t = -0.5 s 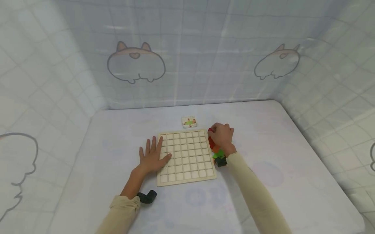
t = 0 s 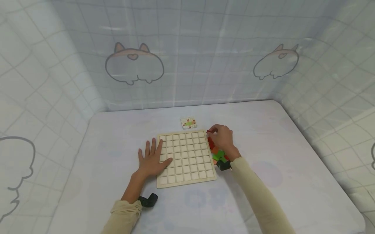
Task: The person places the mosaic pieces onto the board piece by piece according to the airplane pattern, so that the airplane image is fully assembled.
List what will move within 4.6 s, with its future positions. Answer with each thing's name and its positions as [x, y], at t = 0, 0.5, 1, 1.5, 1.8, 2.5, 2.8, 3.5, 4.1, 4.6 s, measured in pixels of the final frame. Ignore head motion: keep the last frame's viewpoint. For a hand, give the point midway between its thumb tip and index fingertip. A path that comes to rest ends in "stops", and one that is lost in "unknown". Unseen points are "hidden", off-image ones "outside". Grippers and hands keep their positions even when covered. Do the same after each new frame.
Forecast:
red quarter-circle tile: [209, 132] [203, 143] stops
orange square tile: hidden hidden hidden hidden hidden [222, 144] [222, 144] [208, 151] [205, 152] [205, 152]
right hand: [203, 133] [198, 143] [197, 147] [201, 146] [205, 148] [215, 147] [217, 147] [203, 153] [200, 155] [199, 154]

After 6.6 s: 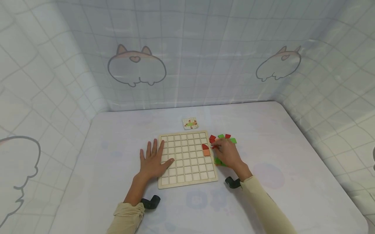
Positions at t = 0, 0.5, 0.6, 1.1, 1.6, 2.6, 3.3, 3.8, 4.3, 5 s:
red quarter-circle tile: [215, 147] [211, 157] [210, 158] [209, 160] stops
orange square tile: hidden hidden hidden hidden hidden hidden [219, 155] [219, 155] [206, 153] [199, 155]
right hand: [208, 149] [206, 157] [205, 158] [202, 160] [202, 161] [202, 161] [214, 159] [214, 159] [202, 156] [195, 158]

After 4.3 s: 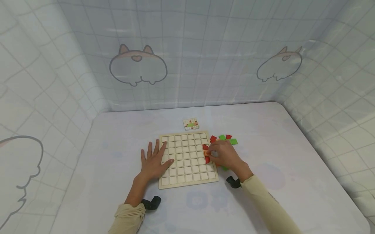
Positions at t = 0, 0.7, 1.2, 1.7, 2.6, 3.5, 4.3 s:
orange square tile: [207, 153] [200, 155] stops
orange square tile: hidden hidden hidden hidden [218, 163] [214, 161] [201, 160]
right hand: [203, 156] [196, 159] [195, 157] [203, 159] [212, 166] [208, 164] [195, 164]

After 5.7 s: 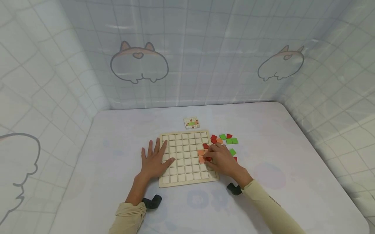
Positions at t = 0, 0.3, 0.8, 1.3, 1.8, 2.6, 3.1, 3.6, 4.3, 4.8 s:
green square tile: hidden hidden hidden [227, 167] [228, 168] [228, 169] [220, 161] [206, 157] [195, 153] [194, 154]
right hand: [199, 162] [201, 162] [210, 162] [217, 162] [220, 171] [220, 171] [212, 164] [198, 160] [188, 156] [188, 156]

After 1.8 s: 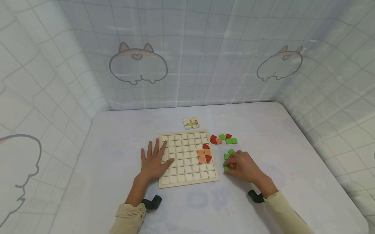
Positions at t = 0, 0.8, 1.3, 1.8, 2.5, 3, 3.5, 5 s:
green square tile: [227, 168] [227, 169] [220, 162] [206, 157] [195, 154] stops
right hand: [220, 172] [220, 172] [212, 164] [198, 160] [188, 157] [187, 157] [198, 158] [227, 155]

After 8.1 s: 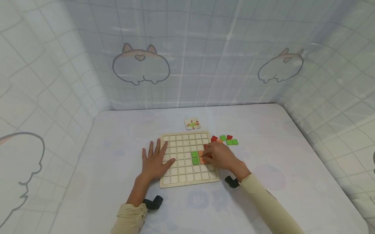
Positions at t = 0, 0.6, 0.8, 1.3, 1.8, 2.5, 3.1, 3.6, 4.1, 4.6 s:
red quarter-circle tile: [214, 138] [214, 138] [214, 138] [214, 139] [214, 139] [205, 134] [188, 141] stops
right hand: [198, 160] [212, 148] [214, 146] [209, 139] [208, 141] [194, 136] [182, 141] [180, 144] [184, 142] [205, 142]

